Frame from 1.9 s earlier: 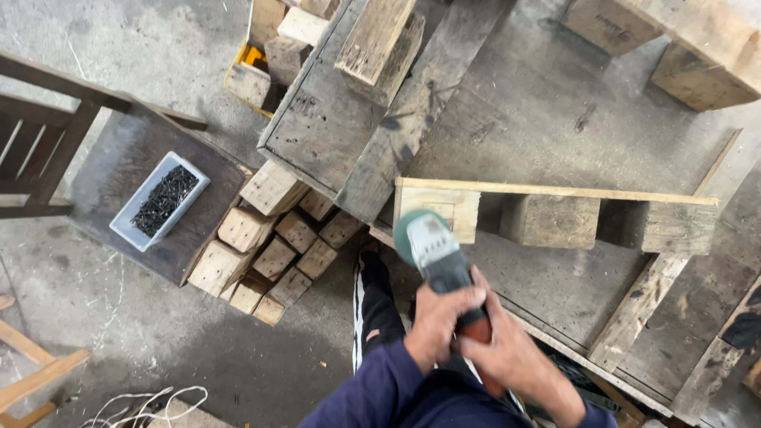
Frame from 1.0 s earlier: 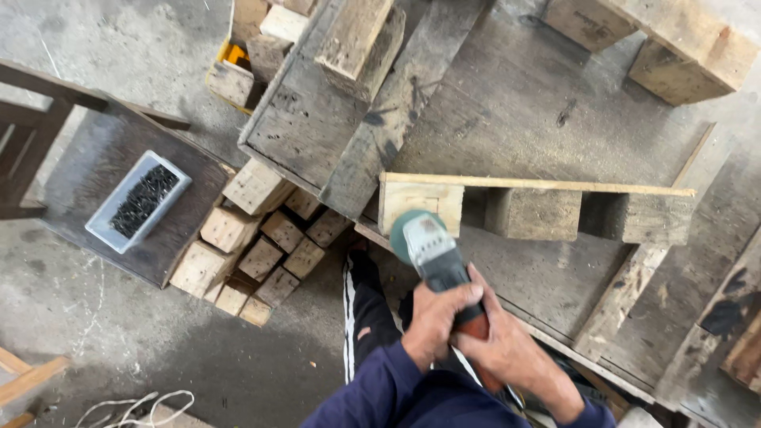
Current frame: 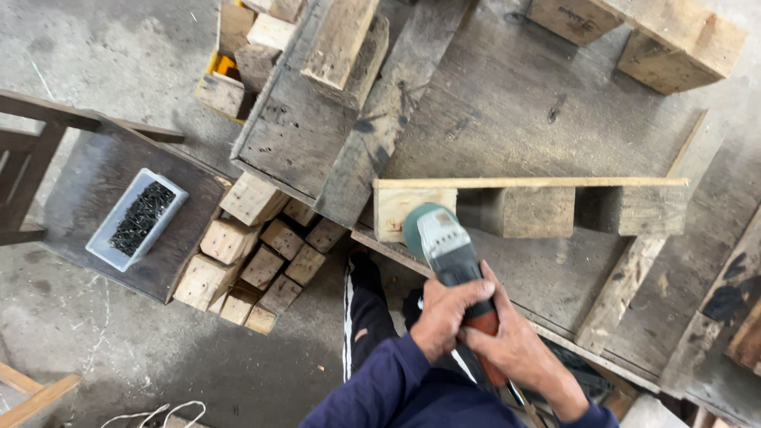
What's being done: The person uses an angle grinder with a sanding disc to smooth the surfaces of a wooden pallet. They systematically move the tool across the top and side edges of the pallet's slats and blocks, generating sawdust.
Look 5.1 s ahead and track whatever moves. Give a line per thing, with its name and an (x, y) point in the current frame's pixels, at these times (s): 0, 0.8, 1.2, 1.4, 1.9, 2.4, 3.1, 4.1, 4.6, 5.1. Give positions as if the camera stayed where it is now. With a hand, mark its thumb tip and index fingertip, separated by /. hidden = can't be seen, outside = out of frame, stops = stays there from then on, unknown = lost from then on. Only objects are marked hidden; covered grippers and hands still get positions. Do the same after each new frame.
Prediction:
angle grinder with green sanding disc: (455, 266) (465, 274) (461, 268) (450, 272) (444, 272) (439, 279) (450, 297) (473, 279) (479, 275) (439, 277)
left hand: (487, 285)/(484, 277) (497, 294)/(492, 281) (490, 288)/(484, 277) (480, 291)/(474, 281) (475, 291)/(469, 283) (469, 297)/(464, 287) (479, 319)/(473, 307) (501, 301)/(495, 289) (508, 297)/(503, 287) (470, 293)/(468, 285)
right hand: (464, 332)/(484, 260) (473, 339)/(495, 263) (469, 332)/(492, 259) (464, 340)/(478, 261) (459, 338)/(476, 265) (453, 348)/(469, 270) (461, 362)/(478, 289) (475, 343)/(500, 272) (478, 337)/(509, 273) (451, 344)/(465, 266)

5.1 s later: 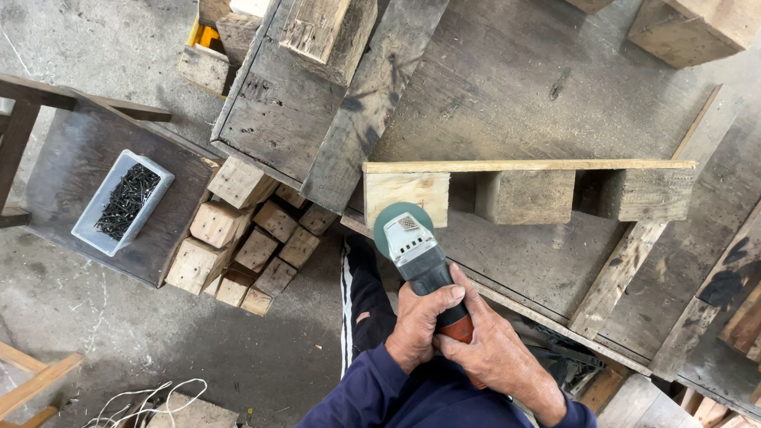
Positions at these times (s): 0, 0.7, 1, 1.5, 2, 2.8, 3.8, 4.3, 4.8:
angle grinder with green sanding disc: (427, 271) (459, 277) (458, 269) (449, 274) (449, 267) (426, 275) (418, 256) (472, 263) (413, 243)
left hand: (457, 290)/(457, 280) (494, 300)/(488, 287) (490, 295)/(484, 282) (480, 297)/(476, 286) (477, 292)/(472, 283) (455, 295)/(453, 283) (445, 280)/(444, 268) (500, 293)/(497, 280) (440, 264)/(439, 255)
right hand: (437, 341)/(454, 259) (466, 345)/(490, 269) (458, 335)/(490, 268) (456, 345)/(481, 268) (453, 337)/(481, 271) (439, 345)/(452, 264) (430, 331)/(451, 250) (462, 327)/(506, 267) (419, 314)/(443, 235)

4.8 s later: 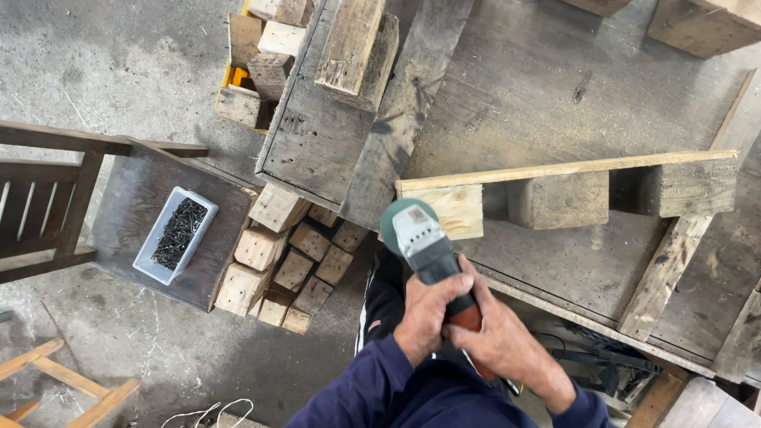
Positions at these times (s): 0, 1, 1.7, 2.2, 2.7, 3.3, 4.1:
angle grinder with green sanding disc: (435, 262) (493, 297) (539, 279) (571, 248) (617, 235) (681, 223) (751, 212)
left hand: (463, 281)/(462, 271) (521, 328)/(515, 310) (578, 302)/(566, 289) (607, 274)/(598, 265) (651, 259)/(637, 252) (716, 248)/(700, 242) outside
right hand: (448, 331)/(464, 251) (485, 363)/(522, 301) (563, 353)/(568, 275) (577, 317)/(599, 256) (621, 297)/(644, 236) (691, 283)/(713, 229) (752, 267)/outside

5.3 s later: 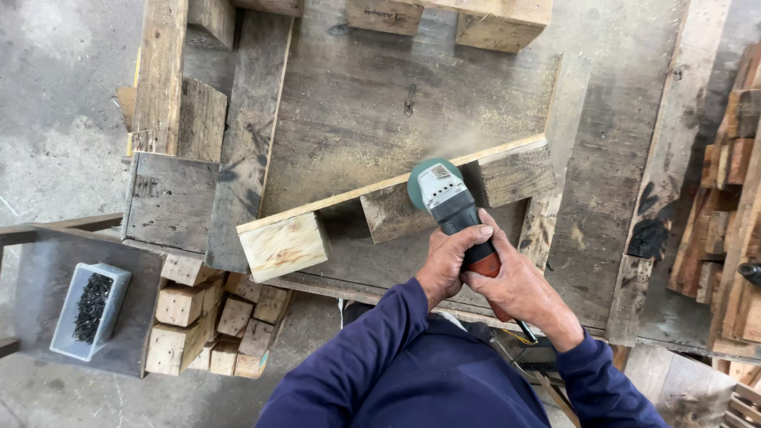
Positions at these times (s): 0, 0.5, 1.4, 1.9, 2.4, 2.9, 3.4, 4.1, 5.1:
angle grinder with green sanding disc: (457, 214) (471, 213) (572, 201) (495, 213) (405, 229) (459, 226) (414, 247) (403, 257) (418, 285)
left hand: (484, 230)/(484, 224) (498, 234)/(496, 226) (602, 220)/(596, 216) (525, 230)/(520, 223) (433, 241)/(433, 233) (486, 245)/(486, 238) (440, 266)/(439, 261) (428, 277)/(428, 270) (446, 307)/(445, 297)
right hand: (465, 278)/(486, 209) (481, 280)/(503, 213) (569, 258)/(605, 203) (501, 272)/(527, 209) (423, 291)/(434, 219) (461, 289)/(493, 226) (421, 312)/(453, 251) (403, 320)/(434, 254) (422, 349)/(453, 281)

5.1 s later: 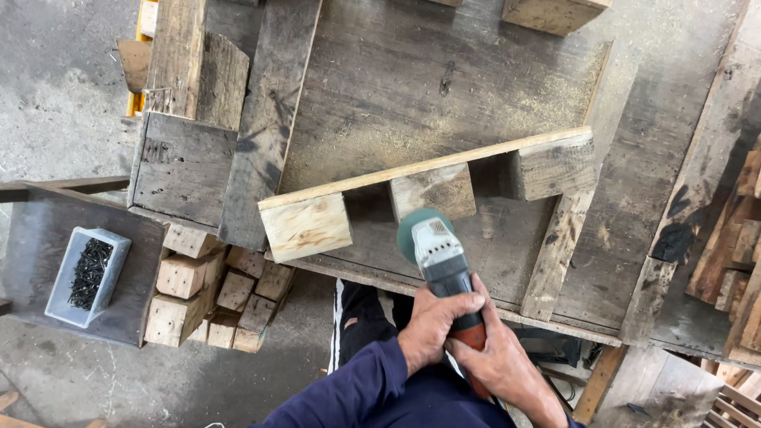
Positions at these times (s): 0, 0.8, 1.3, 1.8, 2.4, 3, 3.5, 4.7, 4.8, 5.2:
angle grinder with green sanding disc: (447, 275) (448, 295) (486, 275) (462, 277) (500, 253) (471, 250) (482, 238) (471, 234) (469, 234) (464, 231)
left hand: (478, 299)/(474, 289) (479, 318)/(472, 301) (514, 302)/(512, 292) (490, 303)/(484, 290) (529, 278)/(525, 269) (502, 273)/(496, 264) (509, 262)/(504, 258) (503, 254)/(499, 249) (502, 256)/(494, 248) (492, 252)/(485, 242)
right hand: (449, 341)/(482, 273) (448, 359)/(474, 284) (484, 337)/(519, 276) (467, 347)/(494, 278) (499, 317)/(533, 253) (473, 315)/(502, 245) (484, 305)/(514, 243) (476, 297)/(504, 230) (474, 297)/(502, 230) (465, 293)/(496, 225)

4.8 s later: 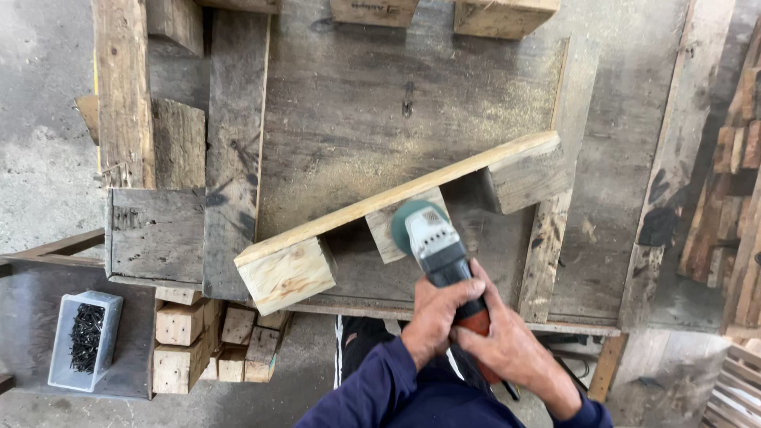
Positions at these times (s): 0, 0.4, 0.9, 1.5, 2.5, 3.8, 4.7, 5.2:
angle grinder with green sanding disc: (445, 264) (438, 263) (440, 259) (441, 261) (433, 279) (442, 296) (475, 296) (476, 296)
left hand: (479, 285)/(472, 274) (468, 284)/(462, 271) (470, 281)/(468, 272) (470, 283)/(467, 272) (463, 300)/(461, 288) (471, 317)/(468, 306) (505, 318)/(499, 308) (505, 323)/(499, 307)
right hand: (457, 331)/(477, 254) (447, 330)/(470, 251) (455, 331)/(476, 251) (451, 328)/(477, 253) (442, 347)/(468, 269) (453, 368)/(474, 284) (484, 366)/(506, 285) (475, 360)/(508, 292)

